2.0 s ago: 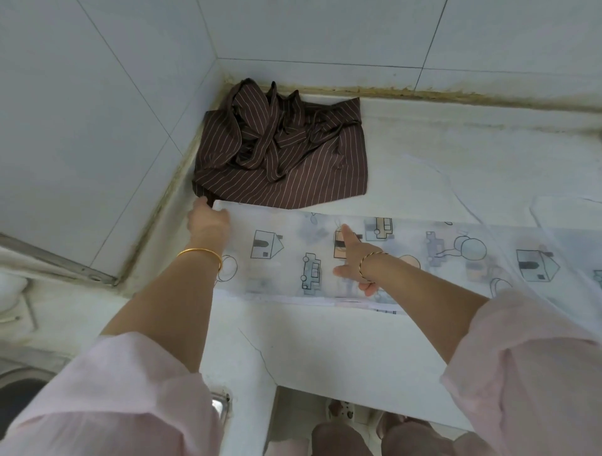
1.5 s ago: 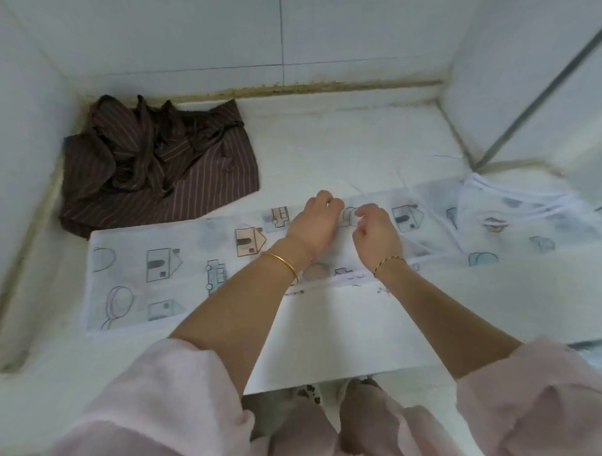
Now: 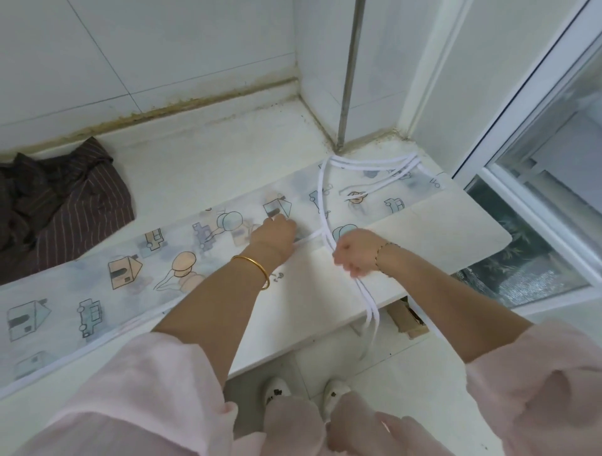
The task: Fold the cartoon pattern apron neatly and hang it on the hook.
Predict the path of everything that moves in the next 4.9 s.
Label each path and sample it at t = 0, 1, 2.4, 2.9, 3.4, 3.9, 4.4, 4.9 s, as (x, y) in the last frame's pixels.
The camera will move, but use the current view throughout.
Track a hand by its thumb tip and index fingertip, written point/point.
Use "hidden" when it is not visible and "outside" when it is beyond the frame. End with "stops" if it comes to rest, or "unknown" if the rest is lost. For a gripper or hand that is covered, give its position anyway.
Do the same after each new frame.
white cartoon pattern apron: (221, 246) (220, 250) (203, 258) (195, 258) (190, 228) (282, 215) (244, 217) (204, 239)
left hand: (286, 240)/(285, 228) (267, 279)/(277, 267) outside outside (131, 134)/(122, 140) (204, 190)/(216, 217) (172, 196)/(166, 206) (140, 217)/(122, 220)
right hand: (336, 256)/(340, 265) (322, 255)/(336, 251) (148, 321)/(153, 268) (167, 291)/(172, 243) (142, 287)/(150, 269) (277, 229)/(265, 228) (241, 215)/(215, 225) (201, 227)/(210, 225)

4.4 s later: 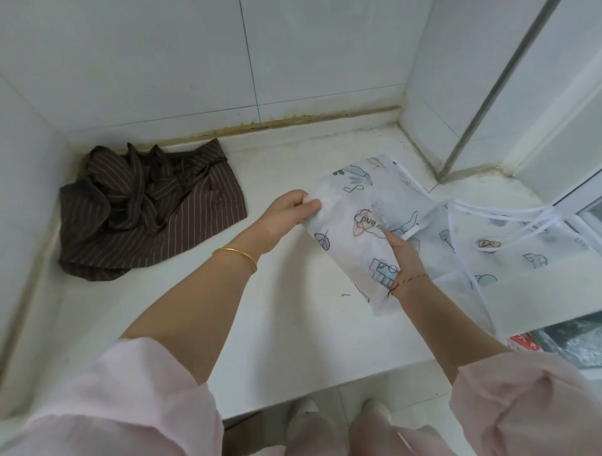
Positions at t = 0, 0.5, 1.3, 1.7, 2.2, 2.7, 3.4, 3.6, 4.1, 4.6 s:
white cartoon pattern apron: (390, 230) (330, 245) (368, 268) (329, 253) (329, 254) (332, 264) (345, 258) (346, 259) (337, 257) (339, 257)
left hand: (322, 201)/(313, 210) (273, 216)/(253, 216) (296, 239)/(285, 239) (253, 254)/(244, 255) (264, 269)/(246, 275) (299, 224)/(298, 236) (305, 230)/(309, 243) (303, 232)/(307, 246) (297, 222)/(287, 216) (278, 254)/(300, 241)
right hand: (376, 227)/(368, 234) (337, 233)/(339, 233) (400, 257)/(407, 268) (369, 225)/(370, 243) (386, 234)/(389, 238) (366, 228)/(375, 228) (372, 203)/(377, 211) (370, 208)/(377, 211) (375, 214)/(366, 212) (381, 245)/(372, 240)

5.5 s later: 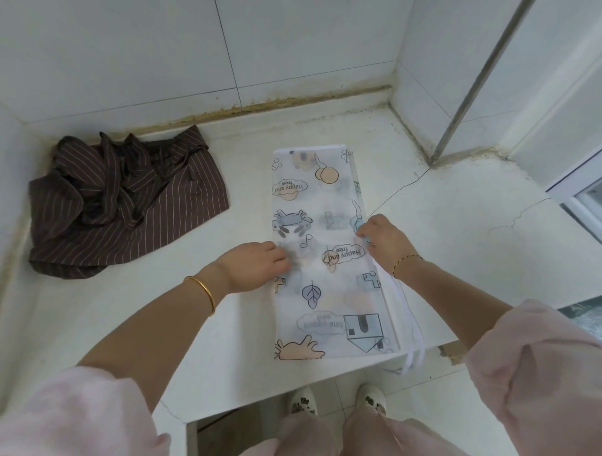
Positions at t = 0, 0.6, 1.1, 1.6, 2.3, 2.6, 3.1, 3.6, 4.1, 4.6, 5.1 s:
white cartoon pattern apron: (325, 249) (324, 248) (323, 239) (318, 210) (306, 229) (305, 228) (312, 227) (314, 231) (307, 245) (306, 248) (321, 111)
left hand: (252, 276)/(272, 270) (254, 279)/(280, 270) (276, 259)/(283, 260) (261, 213)/(263, 222) (265, 228)/(260, 239) (268, 226)/(256, 237) (306, 234)/(306, 211) (306, 246)/(303, 227) (298, 205)/(292, 184) (302, 210)/(290, 189) (275, 97)/(277, 92)
right hand: (378, 242)/(364, 237) (375, 243)/(362, 236) (380, 246)/(362, 240) (374, 247)/(356, 236) (348, 231)/(359, 237) (350, 234)/(359, 239) (347, 239)/(352, 245) (379, 242)/(369, 219) (323, 209)/(329, 184) (331, 214)/(336, 204) (356, 94)/(347, 79)

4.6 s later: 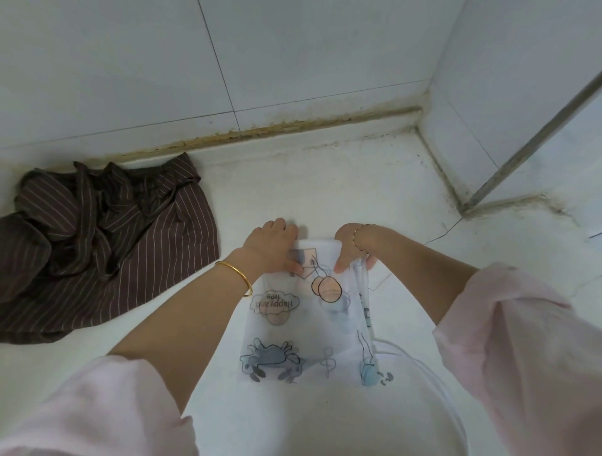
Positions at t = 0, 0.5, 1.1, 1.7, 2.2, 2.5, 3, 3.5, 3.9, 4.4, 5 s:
white cartoon pattern apron: (306, 312) (330, 167) (332, 277) (324, 314) (317, 306) (315, 302) (326, 305) (319, 305) (320, 300) (312, 296) (323, 288)
left hand: (303, 265)/(291, 235) (272, 149)/(275, 143) (298, 314)/(299, 311) (283, 290)/(304, 300) (287, 300)/(295, 294) (279, 299)/(252, 281) (324, 329)/(325, 284) (318, 351)/(292, 320) (298, 328)/(287, 320) (288, 297)/(273, 294) (314, 284)/(304, 268)
right hand: (338, 273)/(345, 257) (378, 147)/(368, 128) (369, 311)/(373, 290) (363, 278)/(374, 281) (356, 274)/(365, 269) (349, 274)/(363, 261) (352, 297)/(342, 277) (331, 322)/(338, 282) (342, 308)/(341, 289) (333, 282)/(346, 269) (329, 277)/(337, 265)

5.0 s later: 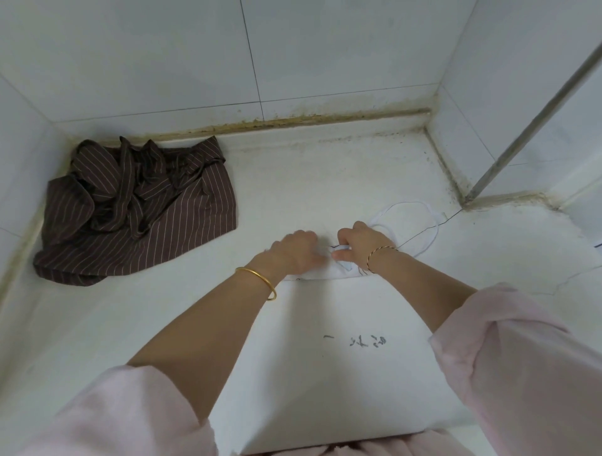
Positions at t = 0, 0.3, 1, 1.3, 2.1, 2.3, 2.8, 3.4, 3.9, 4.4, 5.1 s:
white cartoon pattern apron: (327, 260) (330, 264) (309, 250) (302, 251) (319, 190) (316, 203) (296, 220) (313, 181) (318, 210) (336, 235) (338, 274)
left hand: (320, 254)/(311, 242) (330, 263)/(313, 250) (321, 214)/(314, 235) (315, 221)/(313, 231) (300, 162)/(320, 177) (308, 169)/(320, 180) (299, 187)/(295, 191) (285, 163)/(287, 169) (300, 184)/(302, 191) (323, 213)/(317, 228) (319, 245)/(323, 250)
right hand: (333, 250)/(342, 241) (332, 254)/(343, 241) (368, 224)/(361, 203) (361, 215)/(354, 196) (319, 240)/(315, 243) (333, 218)/(332, 212) (335, 183)/(335, 187) (307, 234)/(308, 245) (316, 204)/(340, 197) (336, 225)/(340, 213) (332, 258)/(330, 256)

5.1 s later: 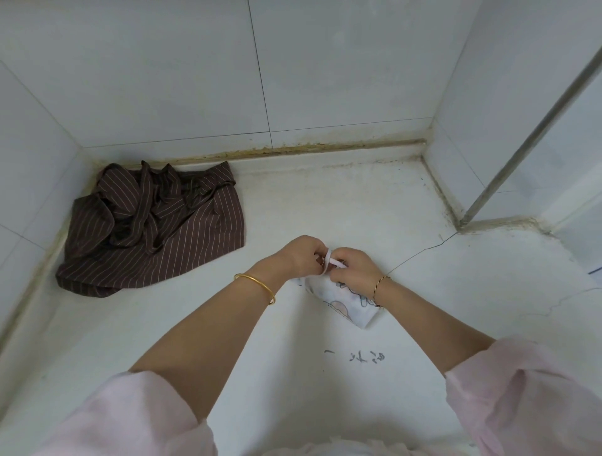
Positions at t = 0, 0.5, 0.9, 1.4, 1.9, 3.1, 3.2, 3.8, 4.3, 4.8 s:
white cartoon pattern apron: (339, 291) (338, 294) (342, 285) (340, 291) (339, 290) (327, 290) stops
left hand: (321, 264)/(324, 268) (321, 255)/(314, 262) (331, 251)/(329, 251) (318, 249)/(318, 256) (321, 257)/(324, 252) (324, 246)/(323, 244) (326, 246)/(324, 245) (334, 259)/(321, 261) (323, 260)/(313, 260) (319, 260)/(309, 263)
right hand: (333, 275)/(331, 274) (328, 268)/(325, 259) (347, 238)/(348, 247) (335, 264)/(335, 280) (352, 253)/(369, 246) (331, 264)/(321, 252) (333, 262)/(326, 252) (349, 252)/(345, 248) (353, 252)/(350, 253) (334, 260)/(342, 270)

